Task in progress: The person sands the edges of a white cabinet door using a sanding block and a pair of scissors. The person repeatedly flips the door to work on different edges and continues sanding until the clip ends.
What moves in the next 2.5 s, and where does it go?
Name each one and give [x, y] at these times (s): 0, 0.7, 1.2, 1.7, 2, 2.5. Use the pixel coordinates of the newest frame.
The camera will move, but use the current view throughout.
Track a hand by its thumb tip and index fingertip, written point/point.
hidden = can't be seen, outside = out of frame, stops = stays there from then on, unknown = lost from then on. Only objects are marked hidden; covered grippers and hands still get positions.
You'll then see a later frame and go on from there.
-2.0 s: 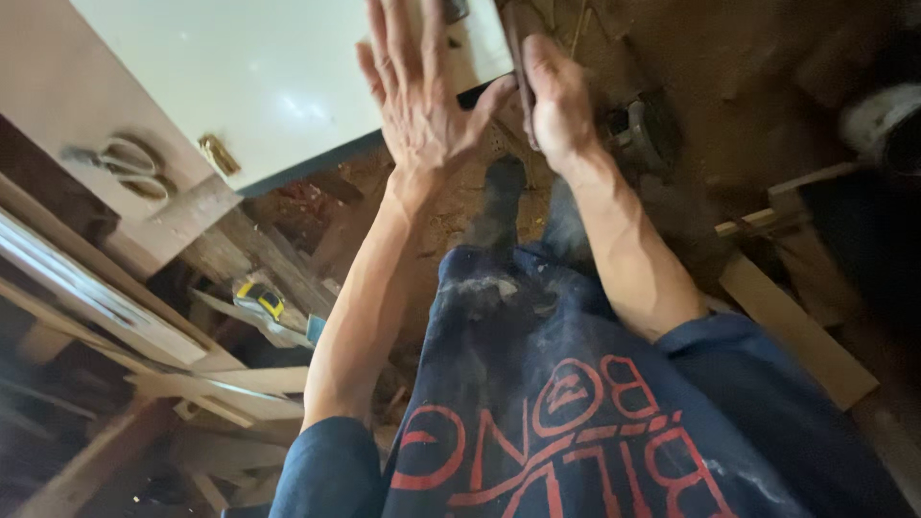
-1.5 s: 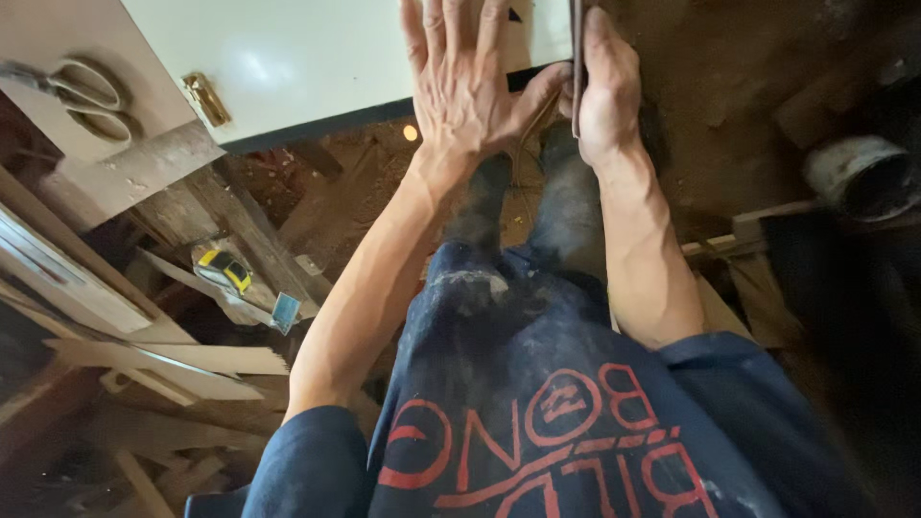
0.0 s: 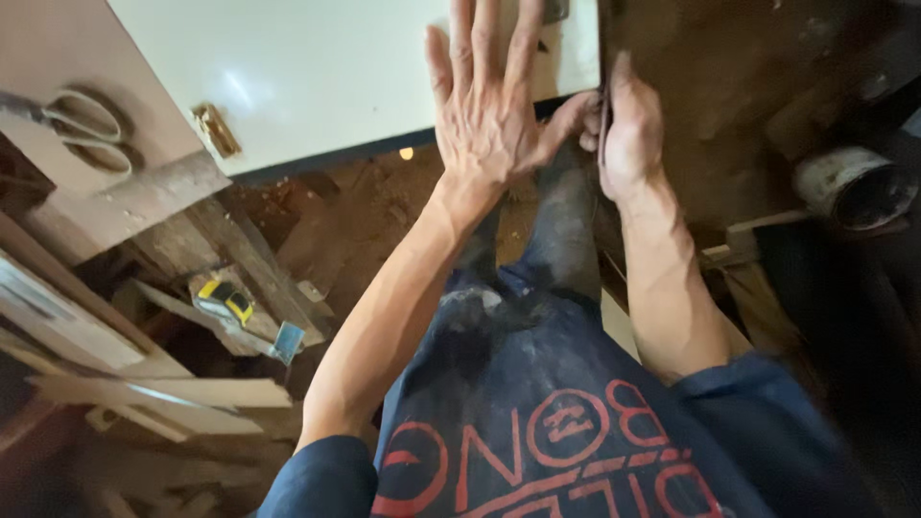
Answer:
reddish-brown sanding block: [604, 104] [588, 65] [582, 22] [661, 95] [649, 113] [606, 116]
right hand: [629, 40]/[580, 78] [618, 45]/[573, 60] [609, 25]/[567, 33] [701, 76]/[682, 42] [692, 110]/[643, 77] [594, 172]/[618, 86]

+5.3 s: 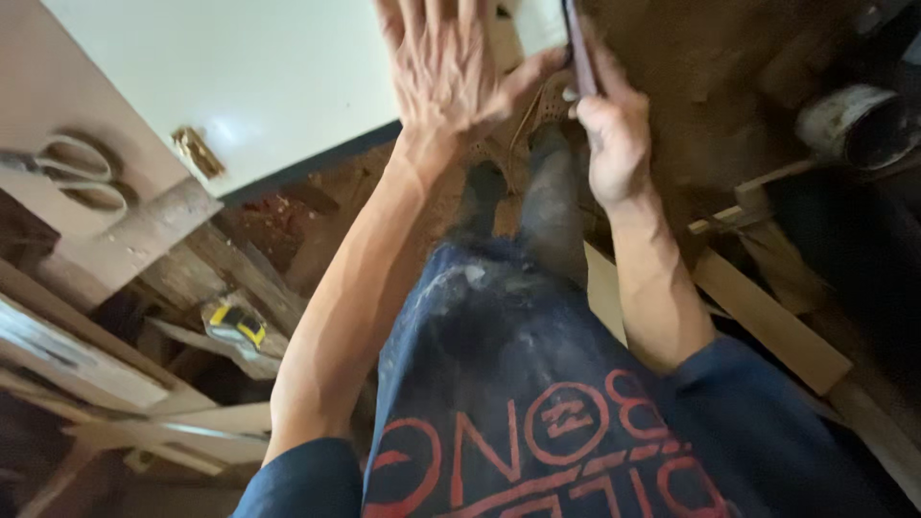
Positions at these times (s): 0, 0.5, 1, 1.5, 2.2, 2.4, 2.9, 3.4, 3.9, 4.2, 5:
reddish-brown sanding block: [580, 50] [606, 32] [597, 48] [613, 26] [610, 41] [667, 47] [628, 30] [628, 27] [613, 12] [608, 21] [636, 52]
left hand: [554, 57]/outside [561, 52]/outside [557, 57]/outside [574, 58]/outside [576, 54]/outside [564, 59]/outside [574, 55]/outside [575, 57]/outside [589, 59]/outside [592, 57]/outside [571, 67]/outside
right hand: [594, 90]/[578, 8] [618, 87]/[609, 7] [584, 107]/[615, 23] [607, 83]/[632, 1] [601, 80]/[621, 3] [639, 70]/outside [614, 83]/[644, 7] [619, 72]/outside [614, 62]/outside [617, 57]/outside [630, 80]/[644, 19]

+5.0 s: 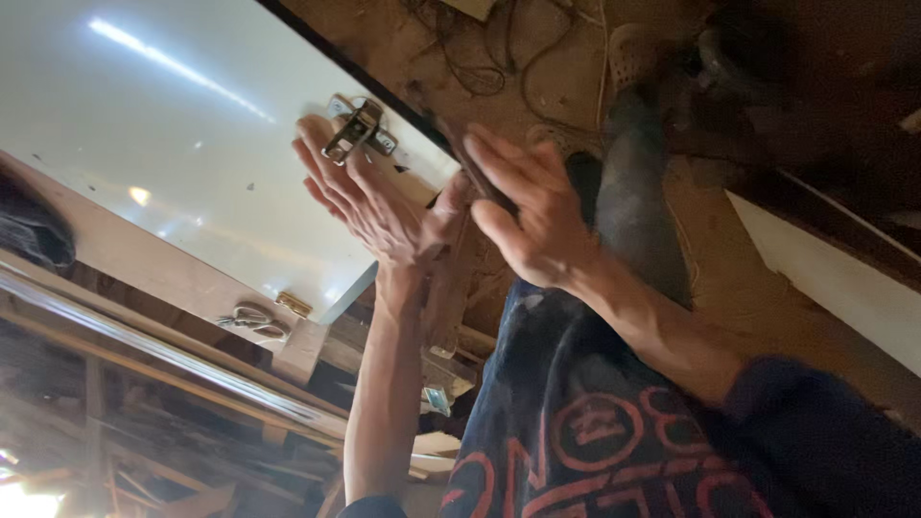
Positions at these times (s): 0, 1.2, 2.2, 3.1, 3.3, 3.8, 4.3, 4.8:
reddish-brown sanding block: [472, 167] [497, 133] [519, 119] [559, 63] [565, 39] outside [416, 226] [334, 140]
left hand: [454, 176]/[343, 129] [453, 177]/[335, 128] [454, 177]/[335, 130] [463, 171]/[336, 124] [466, 154]/[332, 128] [431, 164]/[354, 134] [436, 242]/[429, 233] [457, 248]/[455, 240]
right hand: [475, 193]/[468, 136] [500, 166]/[481, 117] [521, 159]/[521, 95] [571, 92]/[564, 61] [572, 69]/[563, 51] [609, 24]/outside [445, 252]/[428, 219] [355, 160]/[339, 130]

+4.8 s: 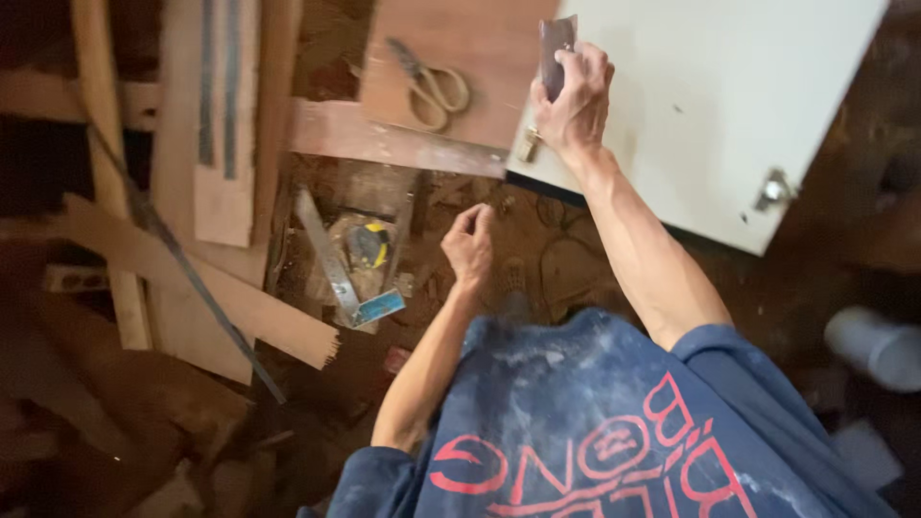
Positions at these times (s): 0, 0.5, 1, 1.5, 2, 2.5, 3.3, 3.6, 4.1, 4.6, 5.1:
reddish-brown sanding block: [555, 55] outside stops
scissors: [426, 83] [416, 17] [541, 150] [632, 172] [613, 144] [607, 140] [598, 139] [625, 147] [616, 135] [622, 130] [625, 141]
left hand: [486, 208]/[482, 204] [488, 213]/[487, 209] [499, 201]/[490, 192] [601, 115]/[584, 33] [623, 104]/[599, 24] [638, 103]/[616, 23] [639, 99]/[617, 22] [640, 99]/[612, 22] [645, 97]/[623, 20] stops
right hand: [535, 81]/[559, 56] [435, 55]/[446, 47] [515, 188]/[523, 162] [589, 190]/[625, 177] [598, 154]/[634, 143] [605, 147]/[628, 154] [600, 145]/[622, 163] [623, 149]/[635, 154] [620, 140]/[640, 153] [623, 141]/[651, 157] [615, 142]/[632, 154]

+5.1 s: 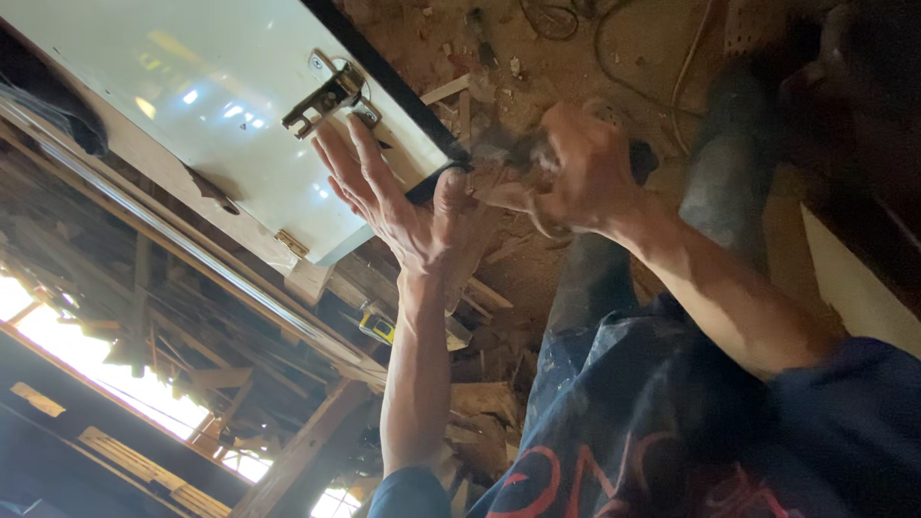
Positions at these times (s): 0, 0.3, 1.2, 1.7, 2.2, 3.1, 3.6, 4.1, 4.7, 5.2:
reddish-brown sanding block: [212, 190] [212, 190] [212, 190] [212, 190] [212, 190] [212, 190] [212, 190] [212, 190] [212, 190] [268, 200]
scissors: [524, 161] [509, 175] [504, 168] [501, 168] [501, 173] [497, 169] [571, 130] [438, 262] [132, 241] [262, 309]
left hand: [457, 182]/[355, 130] [456, 179]/[353, 131] [456, 180]/[352, 131] [453, 175]/[349, 130] [445, 183]/[344, 133] [445, 176]/[339, 129] [452, 149]/[339, 134] [484, 217]/[427, 198] [423, 271]/[421, 265] [412, 271]/[395, 273]
right hand: [498, 200]/[549, 162] [496, 221]/[549, 165] [495, 194]/[559, 169] [500, 180]/[554, 170] [485, 210]/[554, 171] [499, 184]/[554, 169] [527, 161]/[572, 155] [470, 279]/[464, 248] [200, 167]/[198, 156] [284, 247]/[230, 217]

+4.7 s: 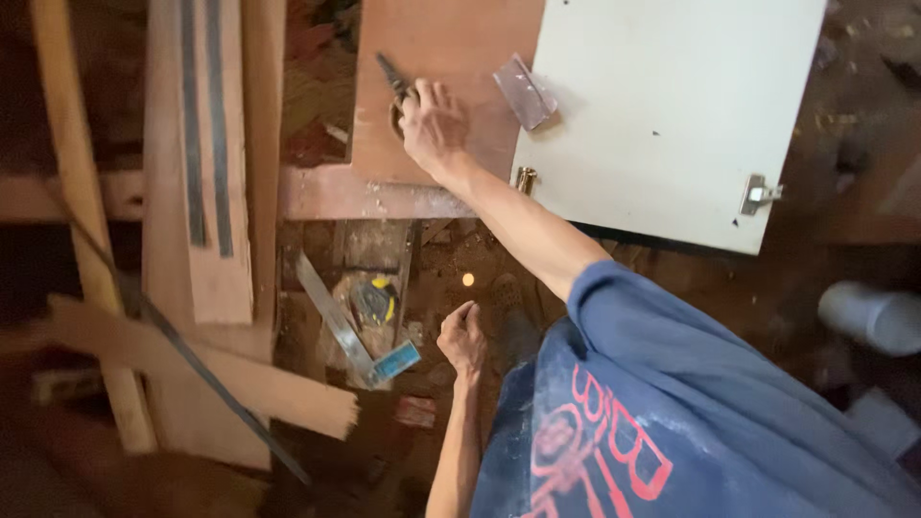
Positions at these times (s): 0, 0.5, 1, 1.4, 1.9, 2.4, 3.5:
reddish-brown sanding block: [525, 94] [565, 172] [598, 333] [588, 319] [581, 308] [581, 308] [630, 311]
scissors: [400, 94] [376, 223] stops
left hand: [475, 305]/[471, 301] [548, 280]/[543, 272] [609, 296]/[595, 228] [632, 304]/[606, 234] [597, 374]/[609, 363] [585, 352]/[581, 344] [608, 331]/[609, 289]
right hand: [419, 113]/[425, 109] [576, 194]/[589, 158] [638, 334]/[642, 306] [663, 345]/[657, 346] [588, 342]/[591, 339] [578, 322]/[587, 324] [634, 338]/[628, 310]

